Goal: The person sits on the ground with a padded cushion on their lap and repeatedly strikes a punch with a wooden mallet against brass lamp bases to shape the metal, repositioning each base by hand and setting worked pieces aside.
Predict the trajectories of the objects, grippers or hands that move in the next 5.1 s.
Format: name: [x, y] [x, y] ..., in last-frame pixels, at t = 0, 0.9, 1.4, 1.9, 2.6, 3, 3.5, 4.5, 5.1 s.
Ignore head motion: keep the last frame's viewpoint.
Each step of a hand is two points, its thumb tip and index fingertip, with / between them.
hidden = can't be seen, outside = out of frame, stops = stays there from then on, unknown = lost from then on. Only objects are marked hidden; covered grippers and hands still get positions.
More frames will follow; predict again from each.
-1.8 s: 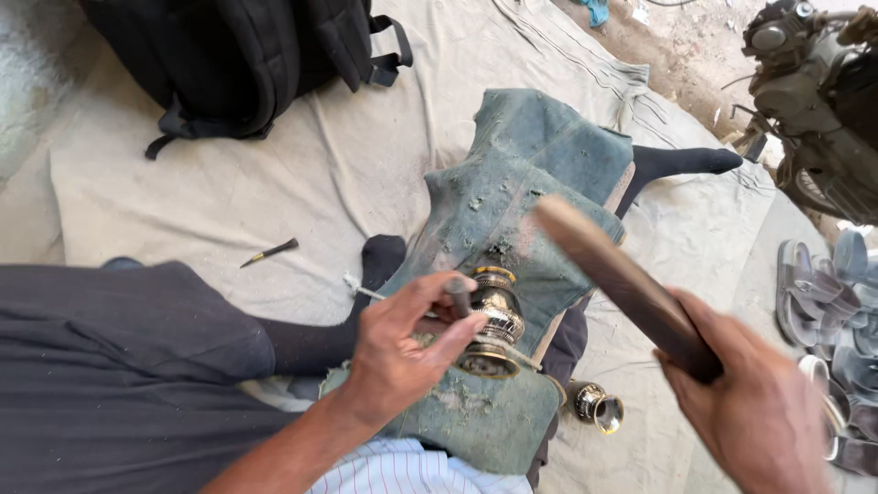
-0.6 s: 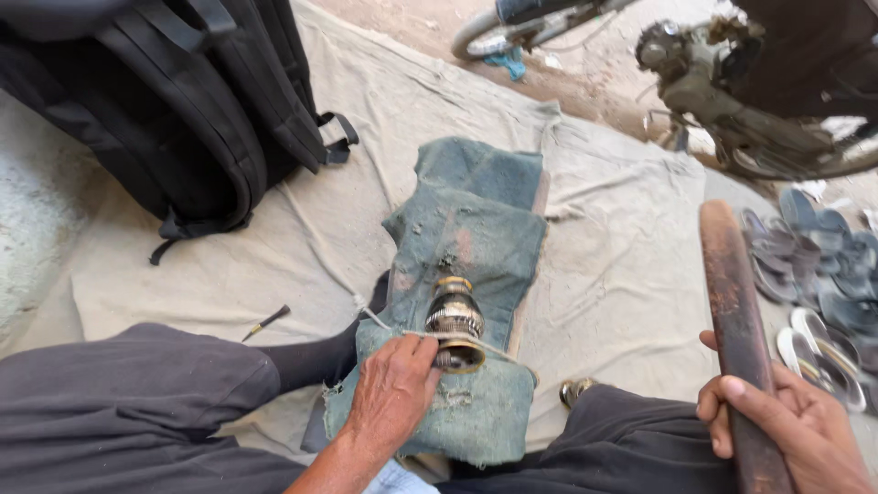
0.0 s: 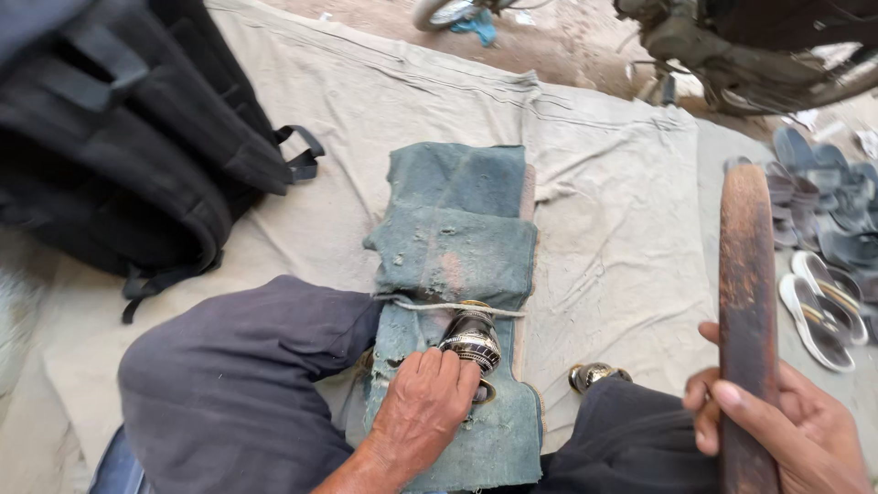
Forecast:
wooden mallet stick: [748, 329] [617, 354] [595, 366] [542, 382] [593, 381] [696, 367] [657, 309] [651, 273] [615, 307]
thick steel punch: hidden [450, 304] [444, 372] [466, 387] [404, 394] [451, 316] [477, 322] [487, 319] [490, 321]
white cord loop: [458, 307] [467, 298] [457, 353] [466, 350] [477, 365] stops
left hand: [457, 389]/[458, 382] [443, 311]/[441, 297] [458, 392]/[449, 351] [446, 391]/[485, 356] [431, 373]/[447, 362] [453, 341]/[453, 312] [482, 346]/[476, 307] [491, 343]/[486, 303] [492, 347]/[489, 303]
right hand: [727, 389]/[730, 345] [586, 401]/[584, 358] [575, 411]/[569, 376] [509, 415]/[520, 369] [556, 441]/[571, 403] [587, 416]/[614, 394] [619, 396]/[631, 370] [661, 340]/[655, 294] [655, 344]/[647, 301]

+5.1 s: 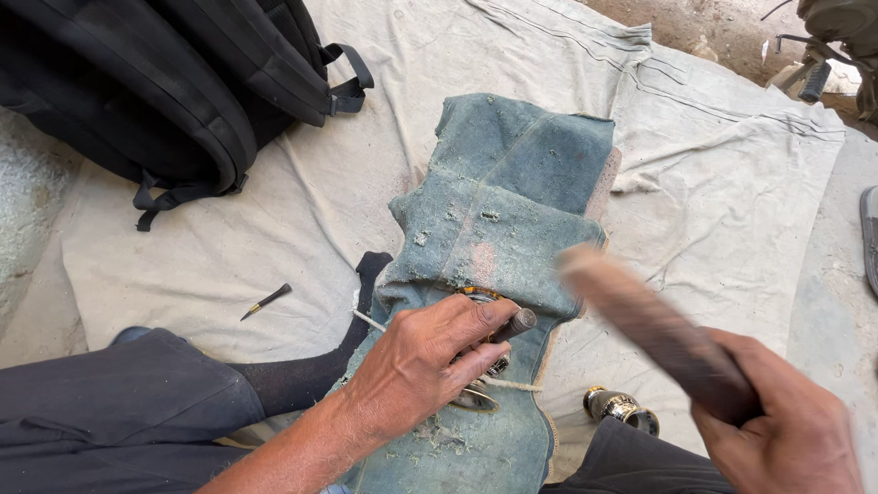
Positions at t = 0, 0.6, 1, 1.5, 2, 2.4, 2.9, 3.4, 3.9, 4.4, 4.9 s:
wooden mallet stick: [665, 338] [697, 333] [656, 351] [648, 353] [726, 368] [649, 360] [649, 366] [718, 377] [654, 397] [681, 408] [597, 396]
thick steel punch: [512, 327] [516, 324] [523, 328] [521, 329] [522, 332] [532, 332] [533, 339] [535, 341] [544, 349] [548, 350] [549, 362]
left hand: [507, 356]/[516, 306] [510, 352]/[515, 309] [511, 354]/[527, 309] [509, 357]/[525, 310] [510, 356]/[524, 316] [516, 360]/[534, 319] [509, 361]/[538, 318] [505, 363]/[537, 324] [514, 362]/[540, 331] [515, 360]/[547, 332] [517, 372]/[543, 347]
right hand: [703, 394]/[709, 343] [699, 402]/[711, 360] [697, 407]/[706, 364] [681, 403]/[688, 358] [668, 411]/[687, 379] [667, 417]/[685, 374] [665, 413]/[677, 382] [662, 408]/[677, 382] [603, 472]/[640, 430] [613, 464]/[641, 431] [592, 472]/[617, 439]

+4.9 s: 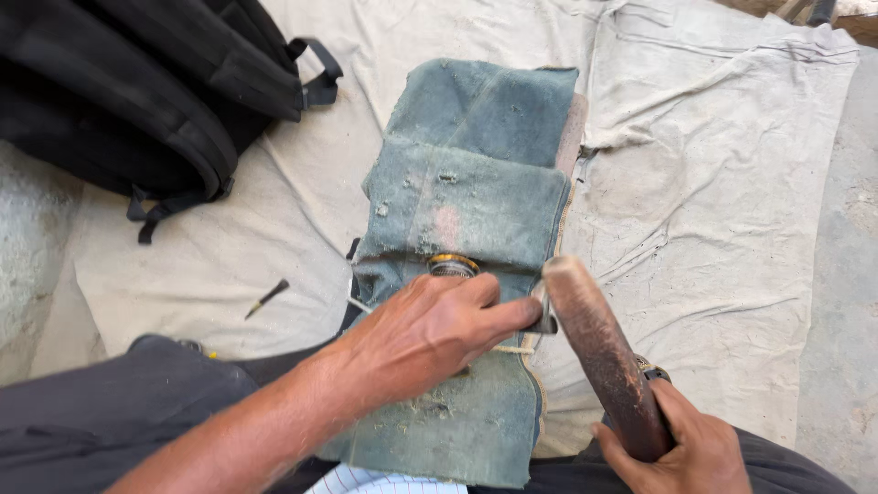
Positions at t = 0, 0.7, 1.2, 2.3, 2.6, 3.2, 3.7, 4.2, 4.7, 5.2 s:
wooden mallet stick: [608, 362] [802, 247] [793, 191] [691, 302] [705, 232] [685, 198] [654, 271] [740, 152] [611, 237] [607, 219]
thick steel punch: [535, 324] [480, 273] [490, 280] [497, 296] [468, 274] [475, 281] [482, 288] [450, 278] [456, 280] [460, 281]
left hand: [504, 337]/[527, 310] [487, 305]/[477, 253] [495, 311]/[488, 262] [502, 320]/[505, 280] [484, 304]/[470, 258] [488, 311]/[474, 261] [490, 313]/[476, 272] [470, 305]/[456, 262] [477, 306]/[463, 266] [476, 309]/[462, 264]
right hand: [609, 438]/[633, 404] [708, 375]/[728, 336] [752, 303]/[764, 268] [760, 345]/[752, 299] [768, 305]/[752, 260] [751, 277]/[727, 215] [753, 291]/[724, 239] [744, 267]/[735, 207] [737, 247]/[673, 179] [707, 255]/[678, 187]

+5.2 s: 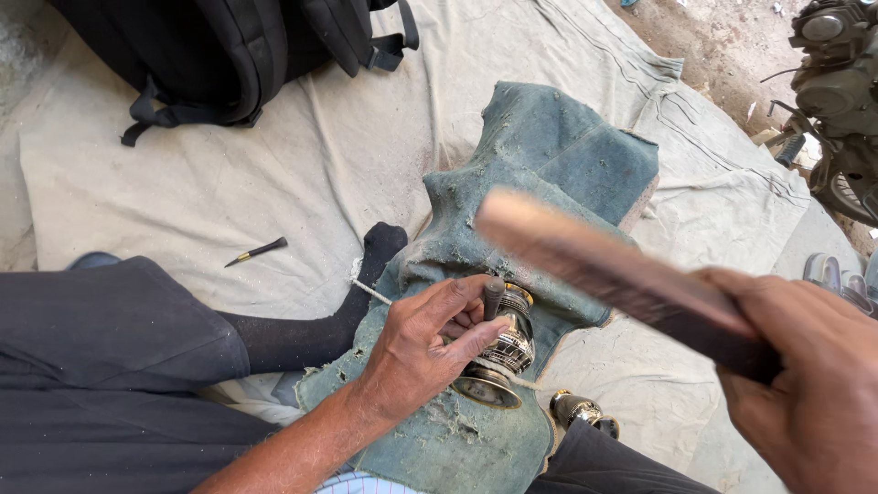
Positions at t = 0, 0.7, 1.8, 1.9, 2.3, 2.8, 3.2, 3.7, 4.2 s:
wooden mallet stick: [638, 284] [568, 350] [691, 419] [634, 397] [622, 405] [612, 411] [736, 423] [581, 350] [602, 343]
thick steel punch: [491, 301] [466, 322] [528, 341] [531, 341] [538, 341] [539, 344] [514, 326] [527, 333] [536, 342]
left hand: [501, 332]/[498, 285] [463, 349]/[464, 297] [515, 365]/[532, 324] [520, 364]/[536, 328] [521, 362]/[541, 328] [520, 366]/[543, 327] [511, 350]/[518, 305] [515, 354]/[527, 315] [522, 361]/[543, 321]
right hand: [717, 344]/[714, 281] [532, 405]/[531, 363] [612, 456]/[653, 424] [617, 452]/[663, 403] [627, 451]/[669, 382] [613, 457]/[643, 388] [627, 449]/[668, 400] [608, 434]/[634, 401] [597, 426]/[625, 391]

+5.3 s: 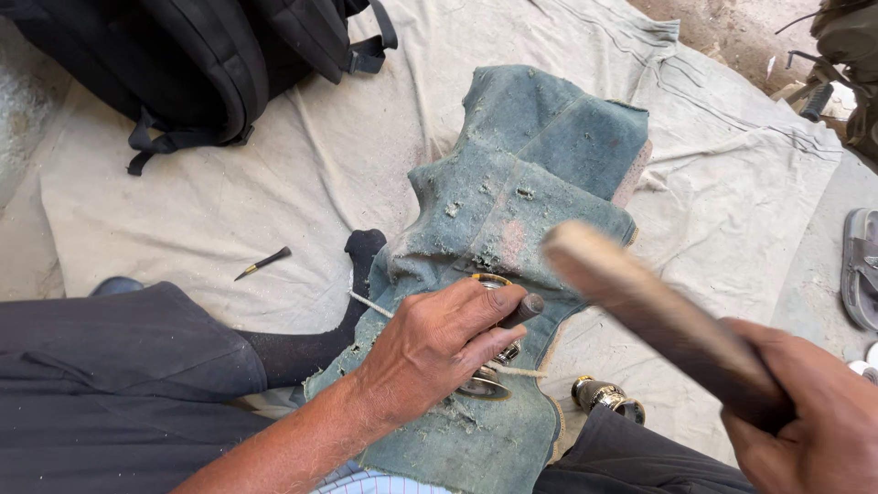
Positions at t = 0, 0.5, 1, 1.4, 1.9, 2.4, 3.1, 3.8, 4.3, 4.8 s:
wooden mallet stick: [672, 327] [768, 323] [667, 300] [716, 274] [762, 291] [640, 288] [559, 330] [672, 327] [648, 319] [687, 318]
thick steel punch: [519, 313] [525, 315] [499, 302] [506, 306] [513, 310] [467, 310] [484, 294] [502, 313] stops
left hand: [520, 340]/[524, 290] [524, 346]/[530, 298] [509, 332]/[502, 284] [513, 336]/[504, 289] [515, 341]/[512, 294] [481, 337]/[474, 288] [477, 331]/[477, 280] [507, 338]/[506, 291] stops
right hand: [722, 389]/[723, 341] [733, 402]/[741, 345] [760, 370]/[750, 308] [757, 369]/[748, 295] [742, 367]/[747, 318] [629, 377]/[638, 333] [533, 387]/[525, 332] [749, 382]/[756, 326] [729, 382]/[722, 319] [717, 379]/[725, 343]

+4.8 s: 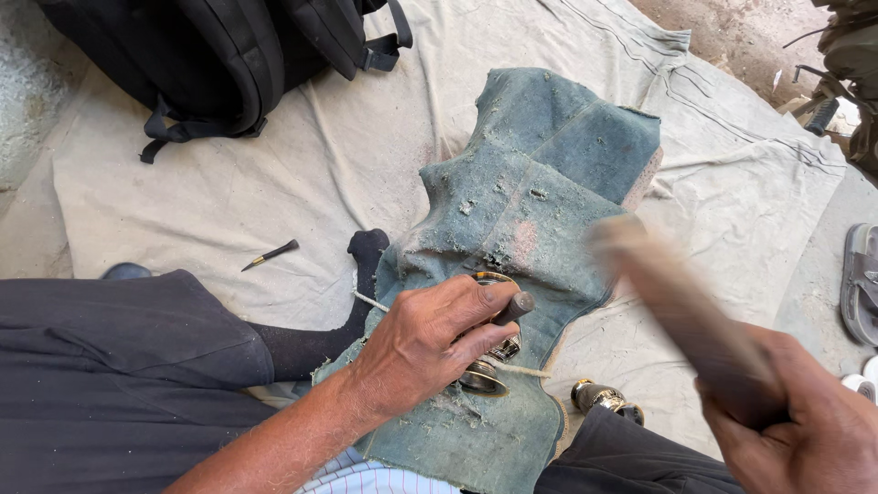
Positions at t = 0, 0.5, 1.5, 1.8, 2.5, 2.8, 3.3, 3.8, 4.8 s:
wooden mallet stick: [690, 324] [663, 340] [722, 357] [761, 331] [761, 351] [655, 367] [650, 360] [684, 373] [747, 410]
thick steel punch: [512, 310] [533, 309] [531, 319] [539, 313] [541, 322] [543, 329] [551, 331] [546, 335] [559, 340]
left hand: [513, 338]/[513, 291] [527, 338]/[533, 292] [523, 344]/[537, 298] [533, 341]/[540, 302] [527, 348]/[547, 305] [521, 351]/[546, 312] [525, 350]/[546, 318] [522, 354]/[549, 318] [535, 357]/[554, 330]
right hand: [718, 385]/[728, 350] [727, 404]/[731, 355] [708, 399]/[715, 365] [698, 403]/[713, 383] [684, 401]/[703, 367] [689, 412]/[699, 379] [671, 408]/[692, 376] [662, 402]/[682, 380] [608, 463]/[638, 455]

